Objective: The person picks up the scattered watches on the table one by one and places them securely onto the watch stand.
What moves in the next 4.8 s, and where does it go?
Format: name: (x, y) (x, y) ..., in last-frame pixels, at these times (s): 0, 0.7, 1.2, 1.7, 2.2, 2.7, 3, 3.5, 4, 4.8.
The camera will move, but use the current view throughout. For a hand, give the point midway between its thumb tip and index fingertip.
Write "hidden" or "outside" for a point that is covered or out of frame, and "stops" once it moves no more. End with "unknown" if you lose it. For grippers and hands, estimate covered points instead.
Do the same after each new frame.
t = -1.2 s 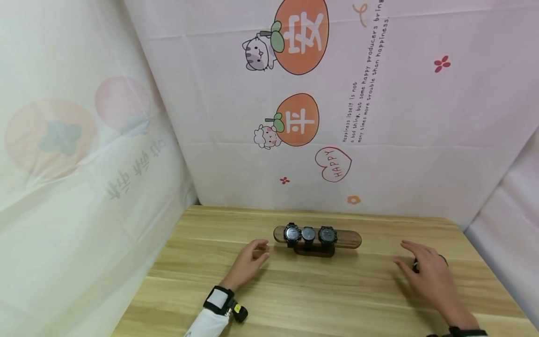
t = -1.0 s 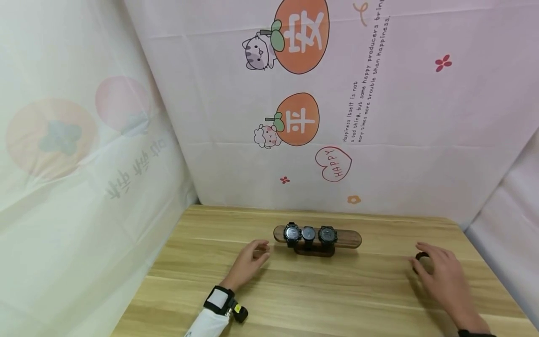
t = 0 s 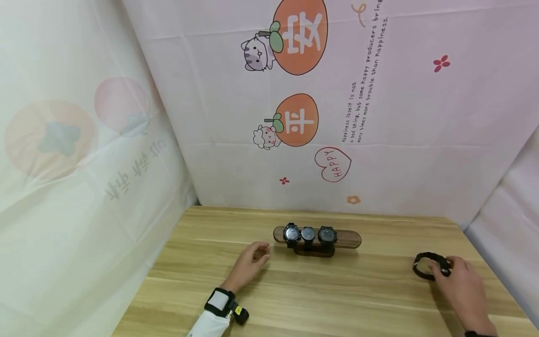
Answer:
black digital wristwatch: (431, 266) (433, 267) (432, 269) (429, 271) (422, 269) (411, 271) (405, 272) (395, 272) (388, 272) (373, 273)
left hand: (274, 250) (275, 252) (275, 253) (276, 255) (277, 255) (279, 256) (281, 257) (287, 258) (292, 260) (300, 262)
right hand: (446, 261) (452, 269) (452, 275) (448, 271) (438, 267) (426, 267) (419, 267) (409, 267) (402, 267) (387, 267)

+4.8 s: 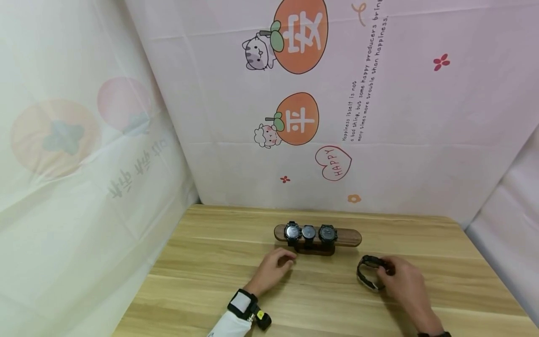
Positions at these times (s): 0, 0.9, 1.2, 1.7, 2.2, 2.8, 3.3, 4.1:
black digital wristwatch: (373, 271) (353, 269) (343, 270) (332, 270) (326, 270) (324, 268) (324, 265) (324, 264)
left hand: (301, 261) (317, 262) (321, 262) (324, 261) (324, 263) (323, 260) stops
right hand: (387, 265) (365, 264) (356, 264) (345, 265) (339, 266) stops

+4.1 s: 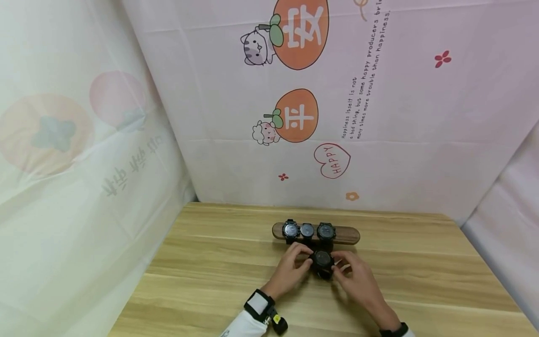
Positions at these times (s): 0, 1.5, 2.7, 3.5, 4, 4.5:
black digital wristwatch: (323, 262) (319, 261) (325, 264) (333, 260) (344, 255) (355, 254)
left hand: (319, 257) (325, 260) (307, 244) (288, 231) stops
right hand: (337, 261) (329, 263) (329, 264) (337, 261) (348, 256) (358, 255)

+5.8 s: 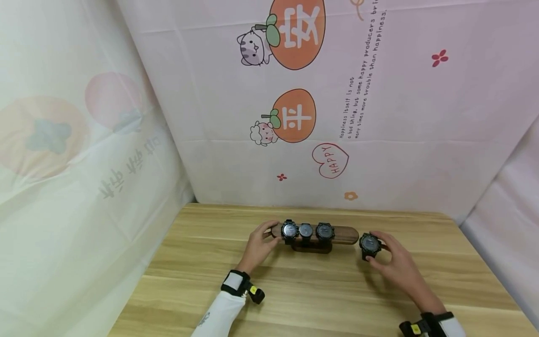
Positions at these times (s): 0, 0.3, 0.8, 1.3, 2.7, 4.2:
black digital wristwatch: (370, 244) (369, 242) (368, 241) (365, 239) (358, 236) (343, 234)
right hand: (375, 246) (374, 244) (373, 241) (370, 240) (363, 236) (349, 233)

